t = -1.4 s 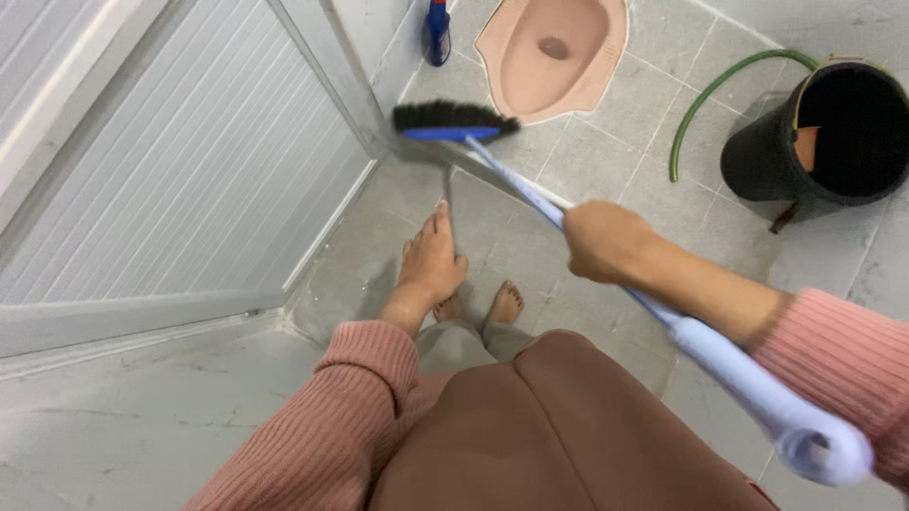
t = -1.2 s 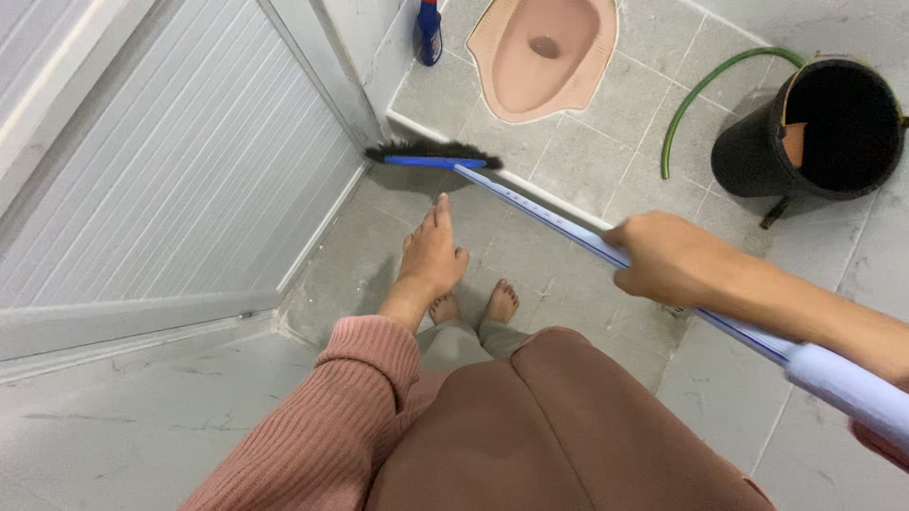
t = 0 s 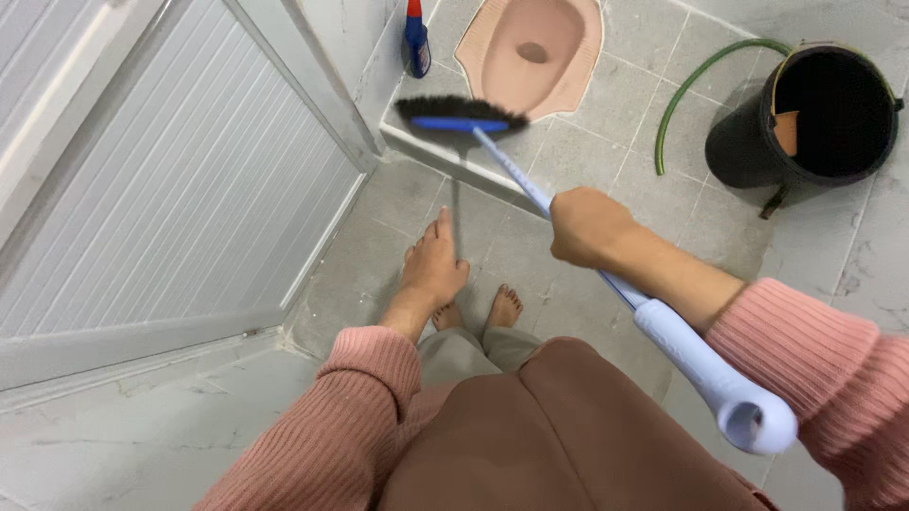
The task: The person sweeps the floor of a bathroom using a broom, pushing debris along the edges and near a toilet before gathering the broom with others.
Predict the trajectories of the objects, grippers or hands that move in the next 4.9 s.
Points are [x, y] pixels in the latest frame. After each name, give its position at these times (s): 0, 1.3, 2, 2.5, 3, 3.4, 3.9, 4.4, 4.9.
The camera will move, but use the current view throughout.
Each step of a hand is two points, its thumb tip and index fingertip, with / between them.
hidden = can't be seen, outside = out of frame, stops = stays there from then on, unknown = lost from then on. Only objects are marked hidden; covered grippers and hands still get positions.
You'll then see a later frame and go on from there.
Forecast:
blue broom with black bristles: [545, 204] outside outside outside [601, 45] outside [575, 25] outside outside
left hand: [460, 265]/[438, 207] [456, 74]/[440, 19] [472, 47]/outside [439, 56]/[422, 4] [479, 81]/[469, 27] [461, 83]/[449, 28] [453, 78]/[439, 28] [457, 64]/[443, 11] [446, 64]/[432, 11]
right hand: [572, 243]/[572, 230] outside outside outside [634, 68]/[621, 60] outside [601, 57]/[599, 51] outside [577, 24]/[581, 20]

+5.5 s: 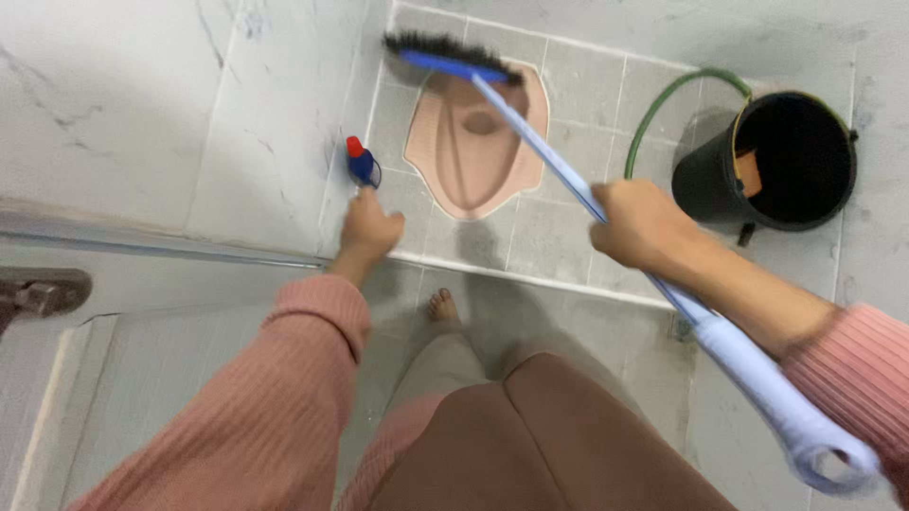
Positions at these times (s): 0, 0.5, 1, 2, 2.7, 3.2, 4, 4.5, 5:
blue broom with black bristles: [585, 196] [516, 193] [512, 180] [516, 187] [545, 226] [526, 253] [530, 268] [581, 462] [476, 274]
blue cleaner bottle with red cap: [362, 163] [362, 163] [364, 158] [371, 84] [380, 92] stops
left hand: [395, 213]/[368, 189] [368, 168]/[332, 161] [363, 143]/[346, 143] [369, 57]/[348, 49] [427, 214]/[396, 186] [409, 261]/[378, 235] [434, 294]/[401, 264] [468, 396]/[431, 366] [418, 448]/[373, 424]
right hand: [606, 235]/[599, 216] [508, 199]/[515, 204] [501, 167]/[500, 170] [489, 162]/[499, 173] [525, 218]/[534, 226] [521, 264]/[534, 269] [529, 281]/[540, 288] [604, 490]/[593, 459] [491, 300]/[503, 305]

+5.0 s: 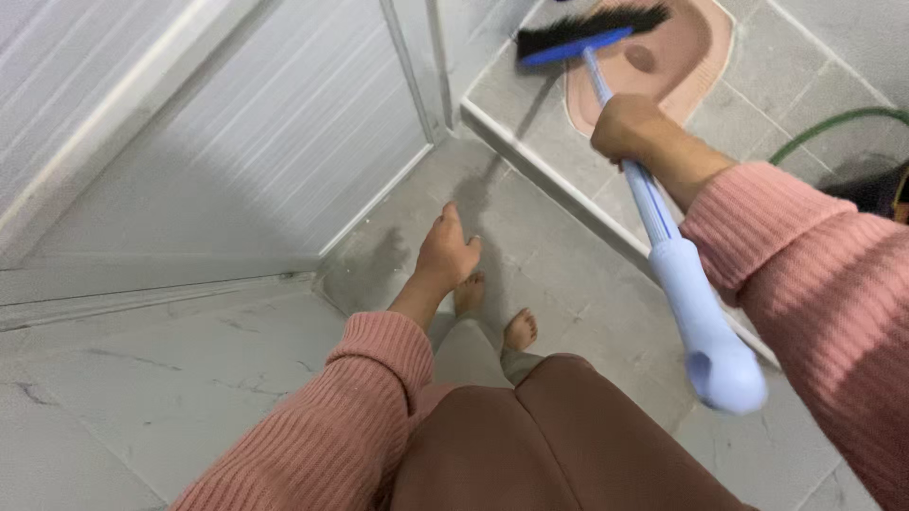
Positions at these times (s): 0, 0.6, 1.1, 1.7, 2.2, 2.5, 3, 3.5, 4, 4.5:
blue broom with black bristles: [614, 116] [633, 118] [588, 199] [617, 150] [594, 142] [608, 235] [615, 163] [720, 373] [628, 234] [765, 462]
left hand: [476, 239]/[448, 201] [470, 189]/[445, 149] [455, 210]/[435, 175] [470, 225]/[453, 188] [463, 245]/[446, 211] [493, 245]/[479, 204] [489, 256]/[474, 225] [541, 270]/[539, 231] [551, 277]/[557, 237] [584, 284]/[594, 247]
right hand: [611, 151]/[617, 163] [641, 148]/[653, 166] [603, 220]/[610, 223] [630, 143]/[600, 160] [591, 156]/[590, 162] [606, 252]/[597, 253] [617, 175]/[610, 196] [730, 389]/[714, 405] [623, 236]/[624, 245] [756, 474]/[738, 483]

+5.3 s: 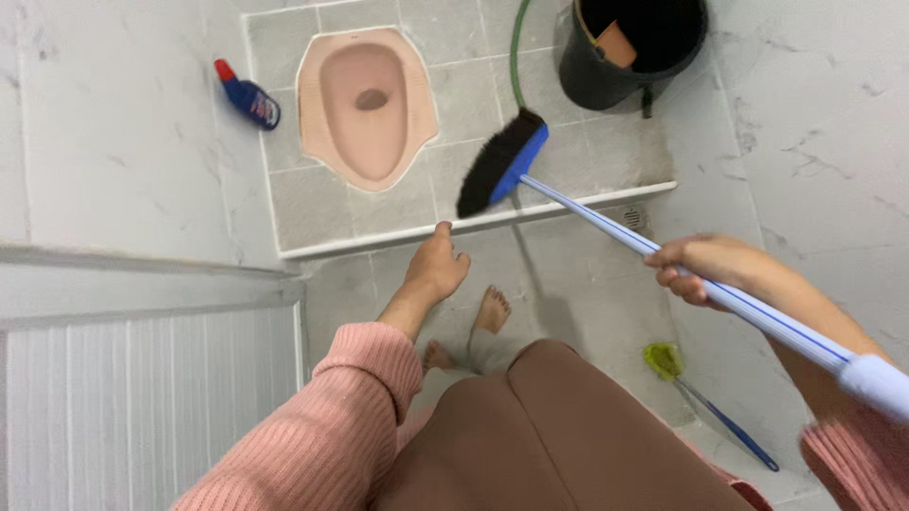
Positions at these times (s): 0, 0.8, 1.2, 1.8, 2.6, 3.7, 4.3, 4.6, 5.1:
blue broom with black bristles: [648, 248] [435, 106] outside [546, 150] [517, 123] [549, 368] [694, 392] [694, 260] [744, 309]
left hand: [463, 256]/[443, 223] [407, 176]/[384, 146] [361, 155]/[347, 137] [435, 149]/[430, 119] [437, 177]/[436, 141] [522, 323]/[538, 294] [660, 357]/[684, 333] [645, 250]/[674, 209] [681, 262]/[718, 222]
right hand: [650, 255]/[660, 267] [437, 117]/[447, 132] outside/[440, 18] [559, 168]/[544, 180] [535, 136]/[529, 145] [538, 387]/[532, 384] [696, 431]/[703, 448] [692, 265]/[694, 278] [775, 340]/[773, 361]

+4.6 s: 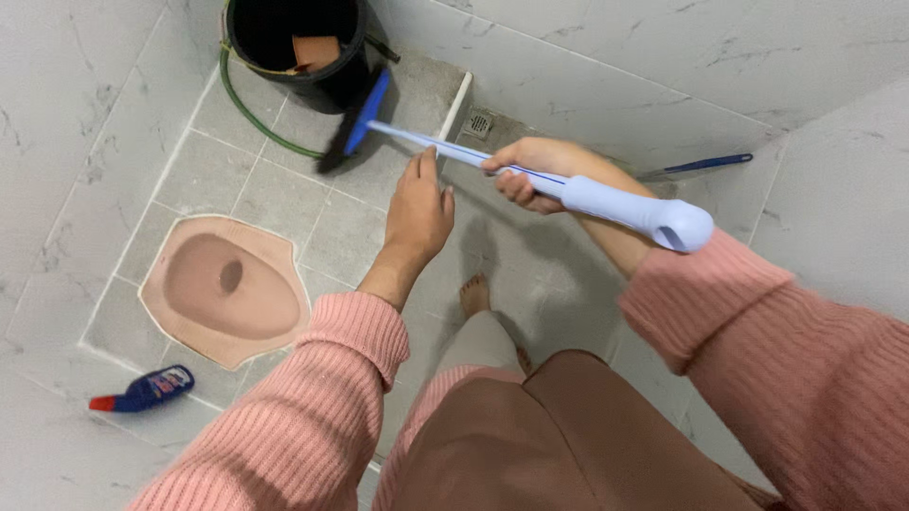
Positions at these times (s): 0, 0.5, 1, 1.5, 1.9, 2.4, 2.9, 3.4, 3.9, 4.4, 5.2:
blue broom with black bristles: [480, 159] [539, 152] [588, 172] [497, 154] [623, 209] [601, 225] [492, 393] [457, 433] outside [526, 452] [552, 381]
left hand: [449, 191]/[428, 146] [482, 164]/[468, 112] [569, 177]/[565, 164] [483, 155]/[485, 136] [594, 204]/[598, 188] [574, 236]/[566, 222] [482, 403]/[462, 401] outside/[415, 506] outside/[397, 509] [454, 506]/[417, 481] [470, 493]/[449, 462]
right hand: [484, 163]/[495, 169] [564, 160]/[579, 175] [596, 181]/[607, 203] [499, 159]/[506, 174] [627, 223]/[639, 249] [665, 242]/[668, 253] [530, 410]/[524, 398] [469, 443]/[477, 435] outside [559, 472]/[571, 456] [572, 398]/[581, 389]

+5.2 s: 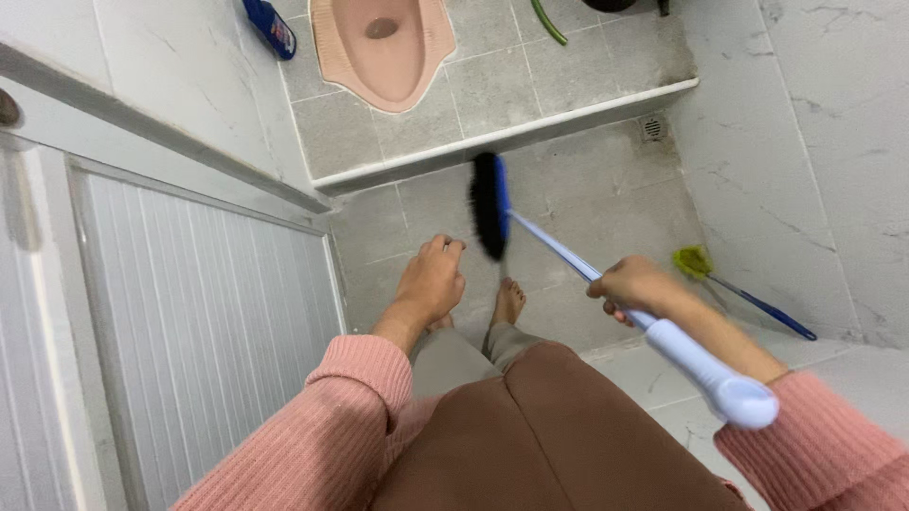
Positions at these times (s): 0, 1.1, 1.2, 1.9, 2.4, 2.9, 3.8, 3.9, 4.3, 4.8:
blue broom with black bristles: [587, 271] [600, 271] [607, 270] [467, 275] [511, 286] [419, 275] [424, 245] [423, 245] [423, 245] [429, 249]
left hand: [455, 276]/[462, 245] [434, 294]/[449, 251] [442, 295]/[457, 253] [429, 324]/[417, 273] [294, 244]/[248, 231] outside outside outside outside outside
right hand: [590, 292]/[596, 299] [607, 286]/[611, 294] [614, 294]/[619, 299] [473, 287]/[477, 293] [523, 304]/[534, 309] [425, 289]/[443, 294] [428, 260]/[445, 265] [429, 260]/[450, 266] [430, 259]/[450, 270] [431, 264]/[459, 269]

